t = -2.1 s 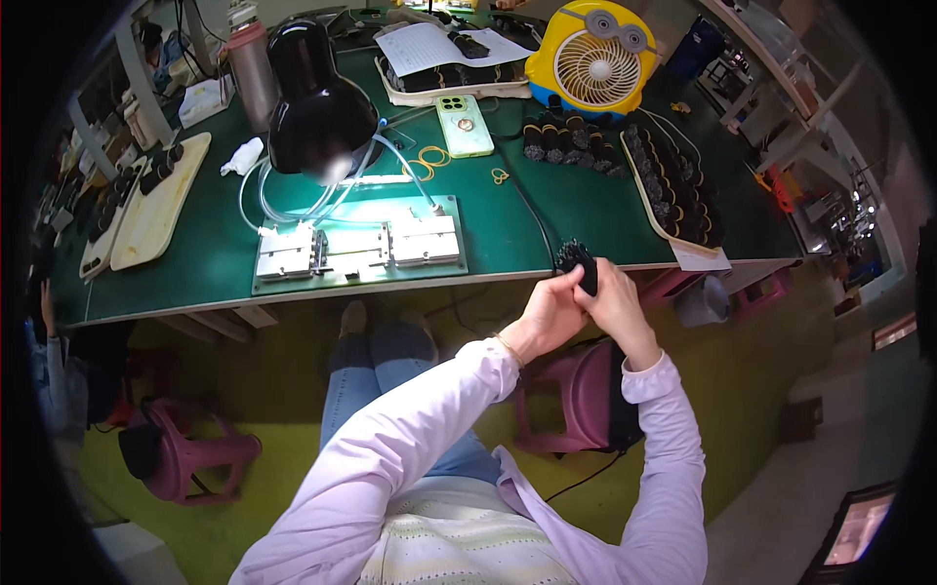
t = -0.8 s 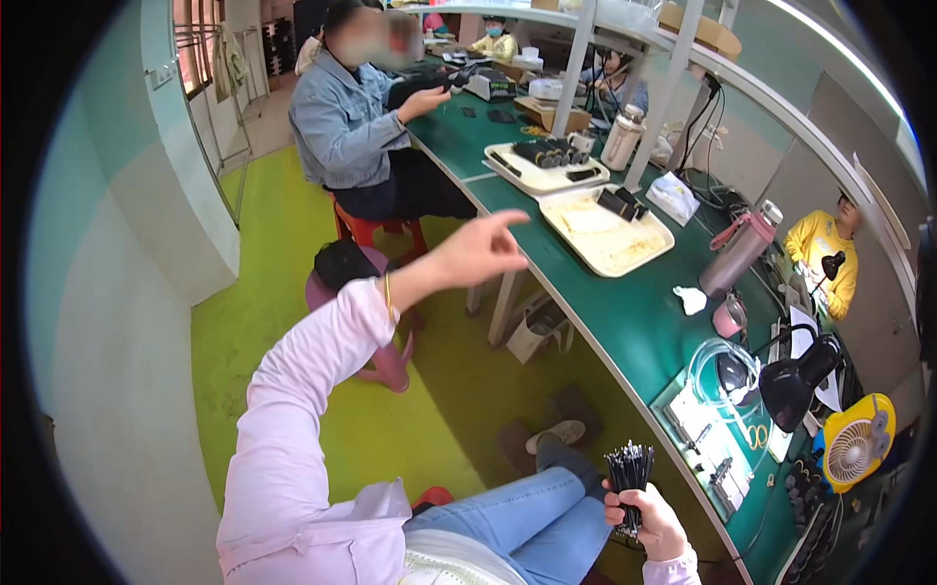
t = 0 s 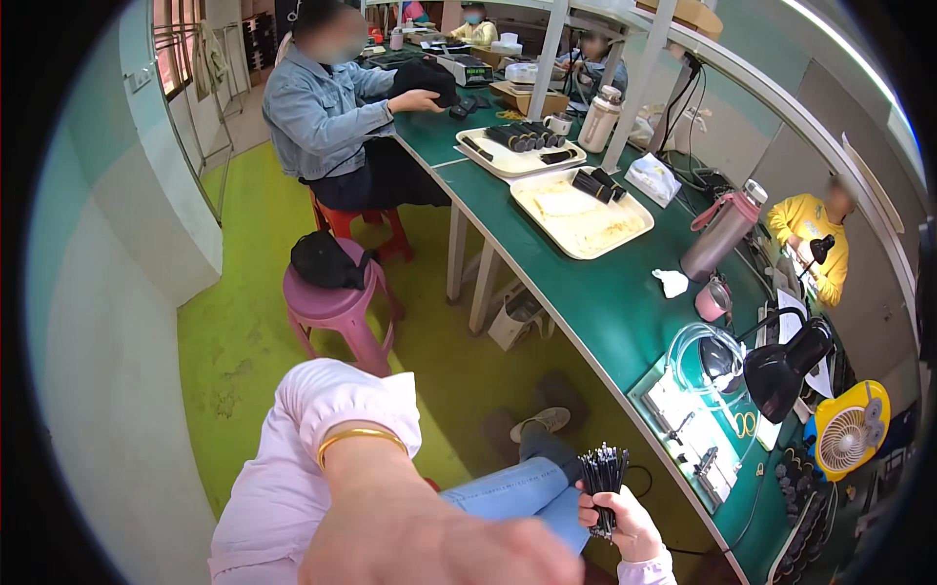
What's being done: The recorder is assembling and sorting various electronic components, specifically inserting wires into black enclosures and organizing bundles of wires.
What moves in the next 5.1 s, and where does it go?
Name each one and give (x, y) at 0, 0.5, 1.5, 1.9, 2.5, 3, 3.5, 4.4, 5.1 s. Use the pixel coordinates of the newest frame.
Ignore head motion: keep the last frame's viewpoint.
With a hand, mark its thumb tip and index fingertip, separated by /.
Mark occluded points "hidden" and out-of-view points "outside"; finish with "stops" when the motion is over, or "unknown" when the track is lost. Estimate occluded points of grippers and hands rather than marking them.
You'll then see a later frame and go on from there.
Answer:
bundle of black wires: (602, 486) (597, 510) (644, 290) (619, 282) (645, 298) (651, 304) (638, 288) (646, 315) (644, 316)
left hand: outside (594, 487)/(627, 473) (641, 334)/(644, 318) (625, 315)/(631, 301) (645, 329)/(653, 305) (654, 329)/(656, 314) (653, 311)/(652, 303) (644, 345)/(654, 328) (642, 348)/(653, 324)
right hand: (595, 499)/(583, 489) (583, 485)/(576, 480) (619, 306)/(622, 268) (607, 290)/(618, 260) (624, 297)/(627, 278) (653, 262)/(665, 241) (643, 291)/(658, 275) (626, 314)/(628, 311) (625, 312)/(623, 302)

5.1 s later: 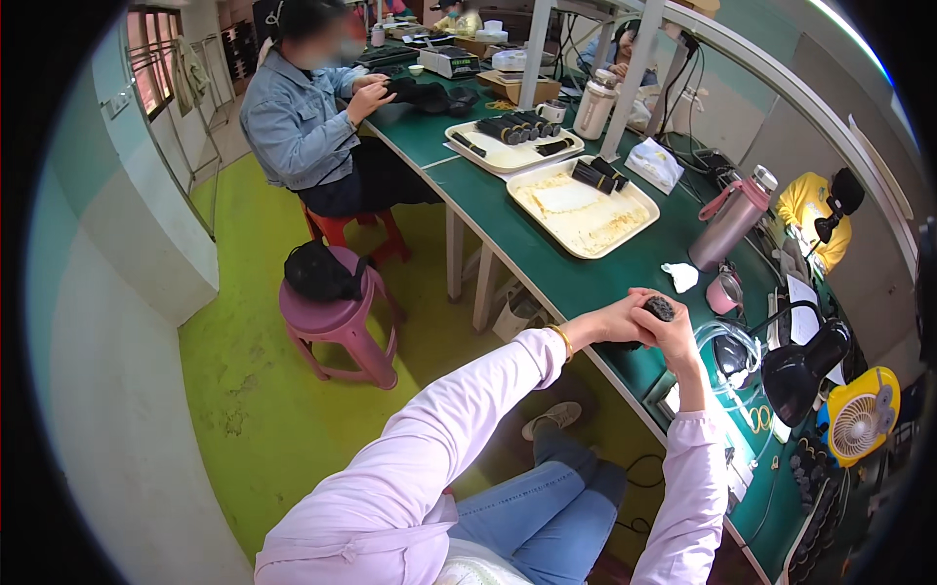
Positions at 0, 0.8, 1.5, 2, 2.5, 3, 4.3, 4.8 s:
bundle of black wires: (656, 312) (651, 302) (645, 303) (662, 308) (660, 308) (653, 303) hidden (574, 429)
left hand: (654, 345)/(665, 319) (651, 339)/(664, 316) (648, 333)/(658, 313) (661, 337)/(671, 315) (660, 339)/(673, 315) (655, 336)/(666, 311) (626, 311)/(645, 295) (590, 442)/(583, 432)
right hand: (637, 309)/(634, 298) (632, 298)/(629, 288) (629, 302)/(625, 296) (641, 308)/(635, 298) (641, 307)/(636, 302) (634, 303)/(630, 291) (620, 292)/(639, 282) (776, 464)/(780, 462)

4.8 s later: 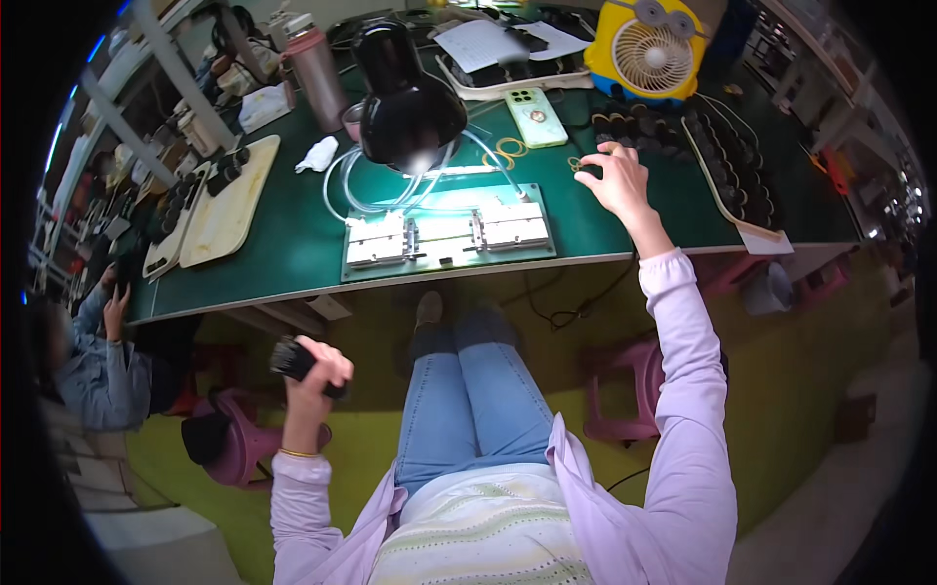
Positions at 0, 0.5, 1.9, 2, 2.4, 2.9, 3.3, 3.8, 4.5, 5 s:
bundle of black wires: (307, 367) (431, 402) (366, 430) (389, 418) (399, 415) (369, 410) (397, 457) (404, 396) (369, 443) (406, 396)
yellow rubber band: (575, 164) (499, 364) (414, 379) (405, 381) (412, 392) (420, 404) (431, 421) (420, 431) (406, 445) hidden
left hand: (333, 360)/(320, 359) (458, 403)/(458, 396) (404, 442)/(395, 408) (418, 436)/(407, 405) (401, 425)/(389, 412) (396, 425)/(385, 395) (425, 483)/(433, 442) (413, 413)/(385, 390) (397, 453)/(389, 399) (395, 409)/(385, 384)
right hand: (584, 172)/(588, 166) (518, 331)/(520, 328) (469, 271)/(433, 304) (453, 304)/(387, 339) (435, 487)/(385, 440) (460, 426)/(470, 420) (492, 471)/(478, 443) (424, 492)/(387, 453) (477, 487)/(474, 466) (414, 447)/(372, 398)

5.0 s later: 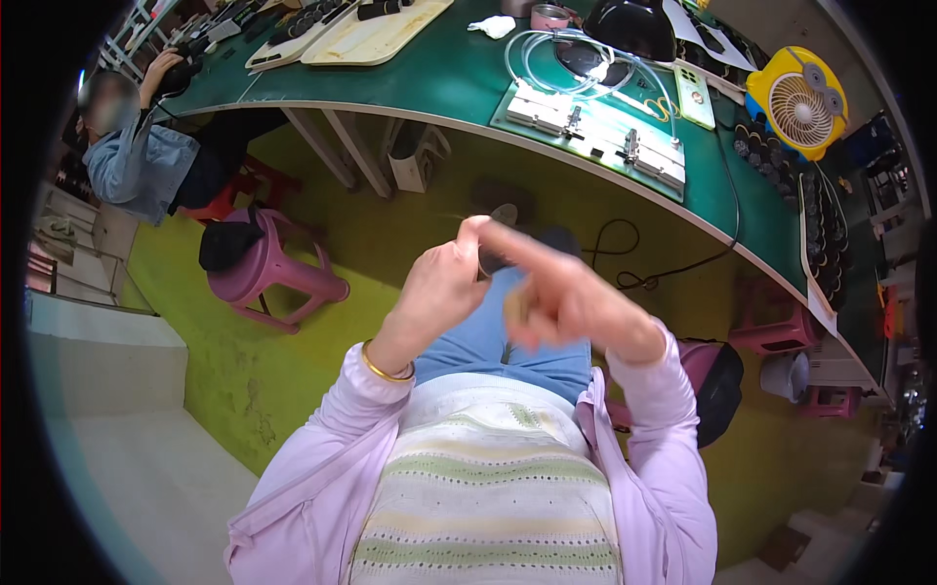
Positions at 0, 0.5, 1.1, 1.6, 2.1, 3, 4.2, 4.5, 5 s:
bundle of black wires: (490, 260) (444, 230) (375, 242) (290, 255) (332, 245) (451, 276) (487, 288) (470, 242) (452, 277)
yellow rubber band: hidden hidden hidden hidden hidden (638, 104) (580, 260) (456, 213) (507, 252)
left hand: (473, 269)/(475, 239) (464, 241)/(463, 237) (389, 235)/(411, 205) (291, 241)/(318, 204) (340, 233)/(347, 223) (470, 282)/(474, 271) (521, 316)/(520, 295) (470, 254)/(459, 226) (484, 306)/(492, 264)
right hand: (543, 279)/(492, 228) (532, 287)/(518, 275) (526, 295)/(516, 287) (526, 301)/(517, 295) (520, 297)/(513, 291) (658, 113)/(660, 114) (668, 232)/(632, 216) (515, 264)/(467, 220) (602, 174)/(533, 184)

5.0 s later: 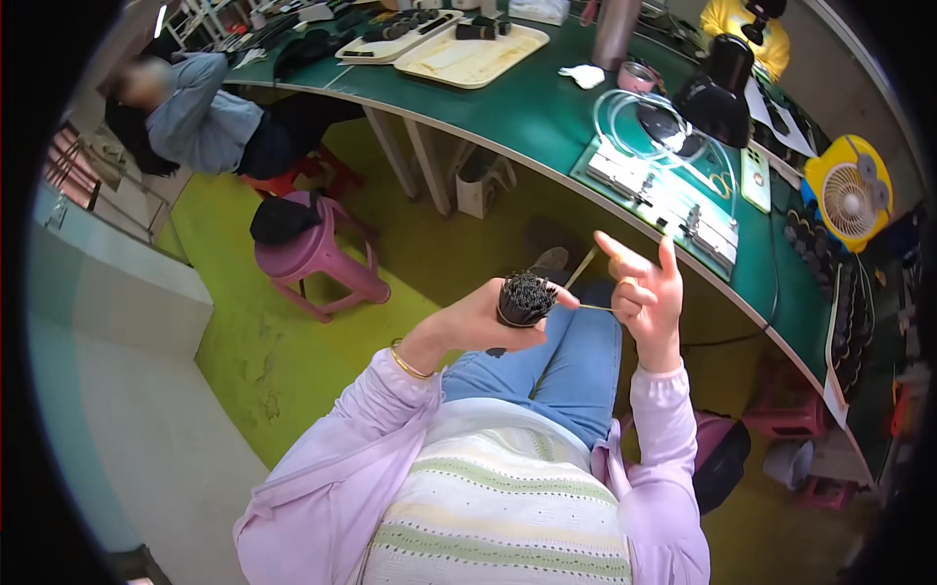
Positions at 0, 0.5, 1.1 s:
bundle of black wires: (521, 304) (518, 278) (535, 309)
yellow rubber band: (574, 292) (535, 304) (573, 305)
left hand: (544, 337)/(560, 300) (530, 297)/(520, 267) (554, 339)/(572, 309)
right hand: (671, 240)/(609, 236) (531, 372)/(536, 329) (619, 291)/(581, 265)

